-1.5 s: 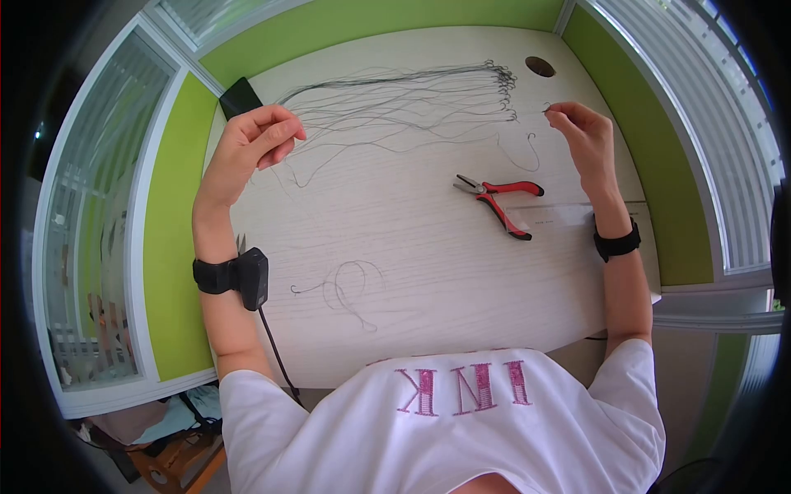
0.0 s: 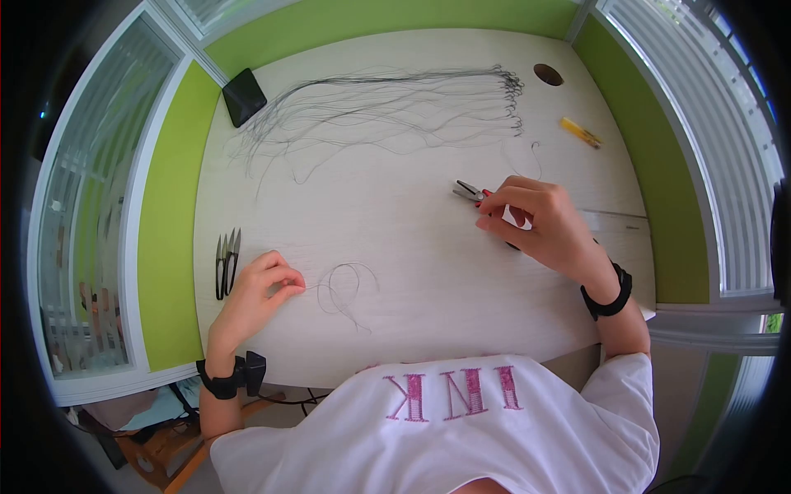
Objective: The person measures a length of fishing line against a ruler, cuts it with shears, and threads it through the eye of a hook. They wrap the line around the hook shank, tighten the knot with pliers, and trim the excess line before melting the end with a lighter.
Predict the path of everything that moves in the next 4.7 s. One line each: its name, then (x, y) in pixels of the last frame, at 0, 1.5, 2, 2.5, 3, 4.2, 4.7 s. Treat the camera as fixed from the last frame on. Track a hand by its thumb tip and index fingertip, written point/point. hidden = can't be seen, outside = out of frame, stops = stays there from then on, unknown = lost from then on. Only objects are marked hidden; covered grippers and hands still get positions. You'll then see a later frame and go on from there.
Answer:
red-handled pliers: (487, 201) (487, 201) (487, 201) (486, 204) (512, 199) (487, 213) (487, 216)
fishing hook with line: (331, 288) (457, 230) (433, 207) (416, 188) (418, 191) (435, 191) (432, 188)
left hand: (300, 298)/(295, 289) (438, 217)/(439, 209) (424, 202)/(429, 206) (406, 190)/(407, 193) (411, 193)/(408, 204) (427, 207)/(433, 225) (257, 152)/(322, 113)
right hand: (487, 222)/(493, 216) (481, 233)/(480, 226) (493, 221)/(511, 182) (489, 227)/(490, 196) (500, 241)/(488, 202) (483, 222)/(491, 198) (484, 227)/(489, 204)

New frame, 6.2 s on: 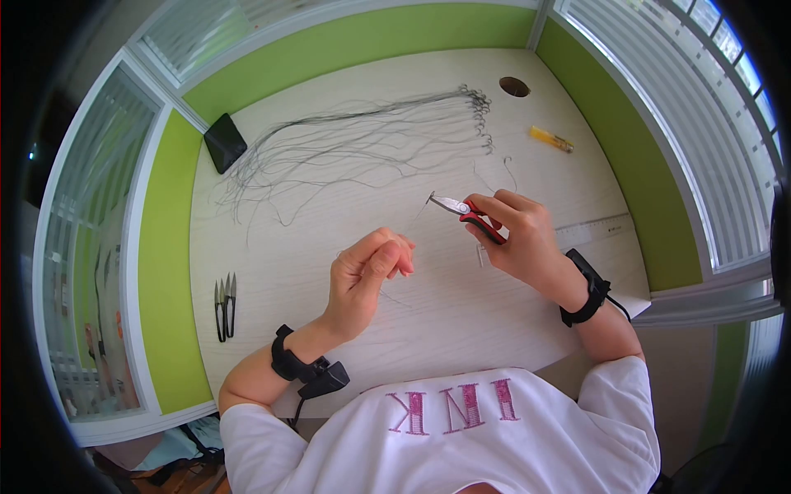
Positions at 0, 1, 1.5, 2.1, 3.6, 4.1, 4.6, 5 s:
red-handled pliers: (475, 216) (470, 237) (465, 231) (447, 225) stops
fishing hook with line: (424, 206) (415, 230) (401, 223) (422, 244) (425, 256) stops
left hand: (393, 249)/(408, 266) (405, 234)/(416, 231) (390, 226)/(396, 222) (408, 248)/(415, 243) (415, 262)/(416, 259) (413, 256)/(420, 255) (418, 259)/(424, 258) (415, 260)/(416, 257)
right hand: (475, 228)/(470, 207) (470, 246)/(463, 227) (466, 251)/(461, 226) (436, 249)/(428, 237) (443, 255)/(442, 252) (442, 259)/(438, 257) (446, 262)/(442, 254) (445, 252)/(441, 229)

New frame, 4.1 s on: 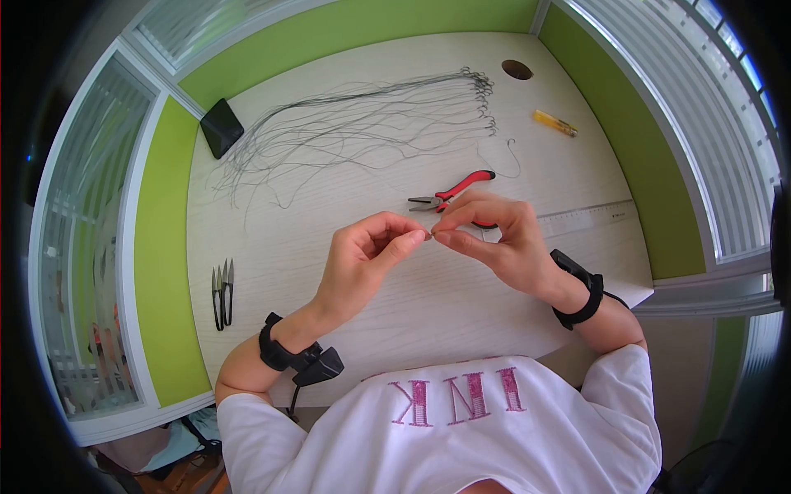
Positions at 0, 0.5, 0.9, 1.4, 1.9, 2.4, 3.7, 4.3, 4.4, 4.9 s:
yellow lighter: (555, 122) (555, 122) (555, 122) (553, 124) (512, 177) (480, 213) (479, 239) (467, 257) stops
fishing hook with line: (429, 235) (431, 234) (429, 232) (418, 217) (419, 221) (428, 229) (436, 239) (428, 240) stops
left hand: (416, 236)/(423, 235) (421, 239)/(428, 238) (418, 240)/(419, 238) (408, 226)/(406, 220) (403, 227)/(412, 224) (412, 238)/(422, 231) (430, 245)/(427, 230) (426, 245)/(424, 233) (428, 252)/(424, 241) (425, 251)/(427, 243)
right hand: (446, 239)/(442, 237) (451, 242)/(447, 233) (450, 232)/(445, 208) (562, 138)/(565, 125) (527, 144)/(514, 149) (439, 232)/(432, 223) (456, 249)/(453, 231) (451, 258)/(447, 239) stops

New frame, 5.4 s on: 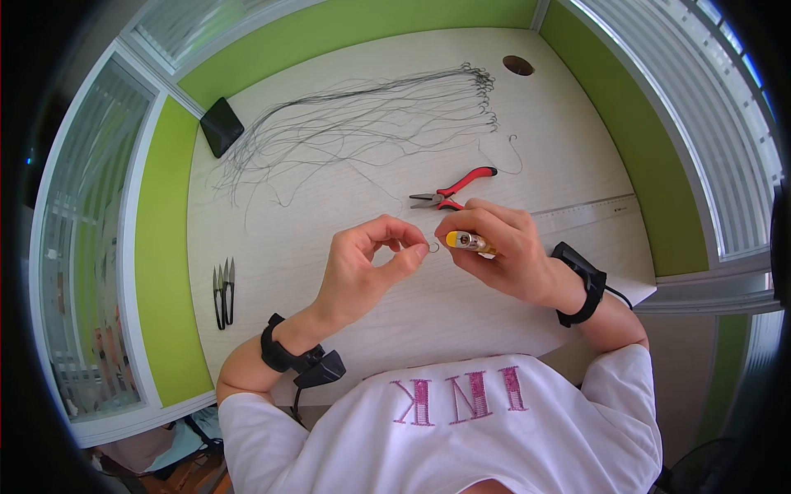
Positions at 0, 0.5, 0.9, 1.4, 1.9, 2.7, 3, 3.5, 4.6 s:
yellow lighter: (470, 242) (563, 138) (564, 150) stops
black thread snips: (219, 296) (219, 296) (219, 296) (223, 313) (219, 259) (467, 210) (449, 215) (530, 229) (393, 250)
fishing hook with line: (431, 248) (419, 235) (378, 242) (383, 242) (387, 242) (392, 217) (393, 221) (383, 234) (376, 236)
left hand: (421, 252)/(424, 246) (403, 237)/(409, 239) (364, 247)/(370, 246) (366, 258)/(366, 250) (377, 247)/(380, 240) (378, 220)/(381, 221) (381, 226)/(383, 225) (374, 243)/(373, 239) (366, 243)/(365, 235)
right hand: (453, 254)/(449, 230) (559, 142)/(567, 137) (428, 163)/(428, 144) (223, 303)/(219, 298) (235, 257)/(229, 241) (442, 232)/(449, 237) (439, 239)/(455, 230) (512, 244)/(534, 224) (404, 244)/(424, 287)

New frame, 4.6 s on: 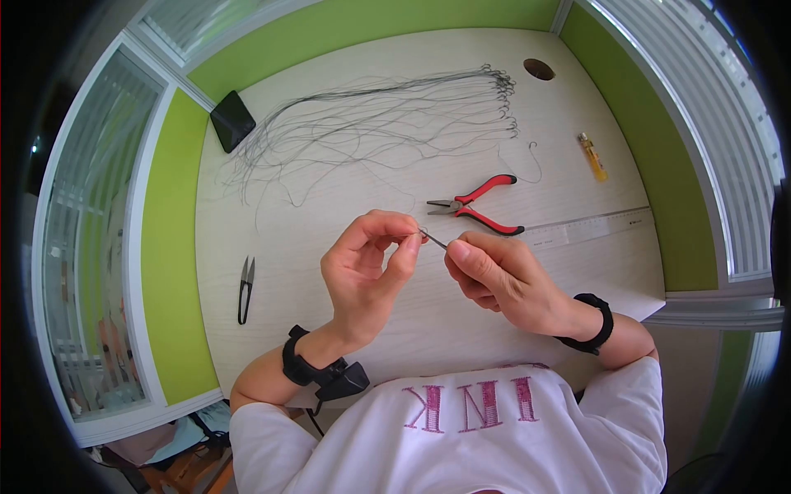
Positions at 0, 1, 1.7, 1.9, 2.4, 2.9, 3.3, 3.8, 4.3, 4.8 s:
black thread snips: (450, 249) (452, 252) (454, 254) (461, 248) (504, 244) (480, 273) (481, 281) (493, 251) (490, 249) (492, 227)
fishing hook with line: (421, 233) (422, 236) (426, 240) (430, 239) (448, 251) (442, 247) (443, 243) (443, 243) (450, 250) (436, 244)
left hand: (410, 241)/(409, 232) (413, 244)/(413, 235) (415, 249)/(420, 239) (416, 247)/(421, 237) (439, 257)/(441, 246) (439, 254)/(436, 246) (432, 249)/(428, 246) (433, 254)/(430, 244) (438, 260)/(436, 250) (430, 255)/(428, 246)
right hand: (457, 243)/(467, 288) (458, 245)/(469, 289) (457, 251)/(474, 288) (464, 244)/(473, 283) (466, 257)/(458, 235) (467, 263)/(457, 245) (470, 267)/(459, 249) (461, 257)/(459, 233) (462, 262)/(460, 239) (471, 251)/(468, 240)

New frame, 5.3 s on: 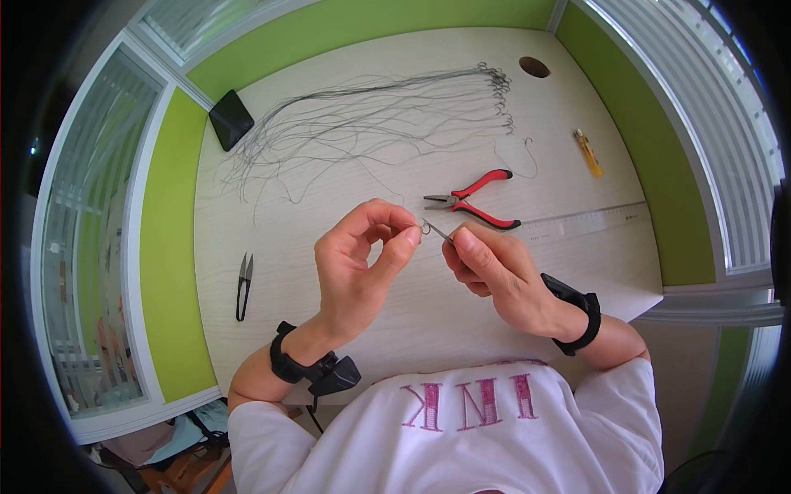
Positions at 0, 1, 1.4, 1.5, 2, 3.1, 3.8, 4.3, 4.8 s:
black thread snips: (454, 243) (451, 245) (453, 245) (452, 245) (452, 246) (455, 244) (274, 220) (208, 269) (206, 253)
right hand: (461, 232)/(462, 275) (458, 229)/(467, 277) (457, 229)/(466, 278) (457, 231)/(467, 279) (456, 237)/(466, 279) (457, 236)/(461, 277) (295, 226)/(299, 210) (207, 275)/(202, 269) (239, 317)/(231, 308)

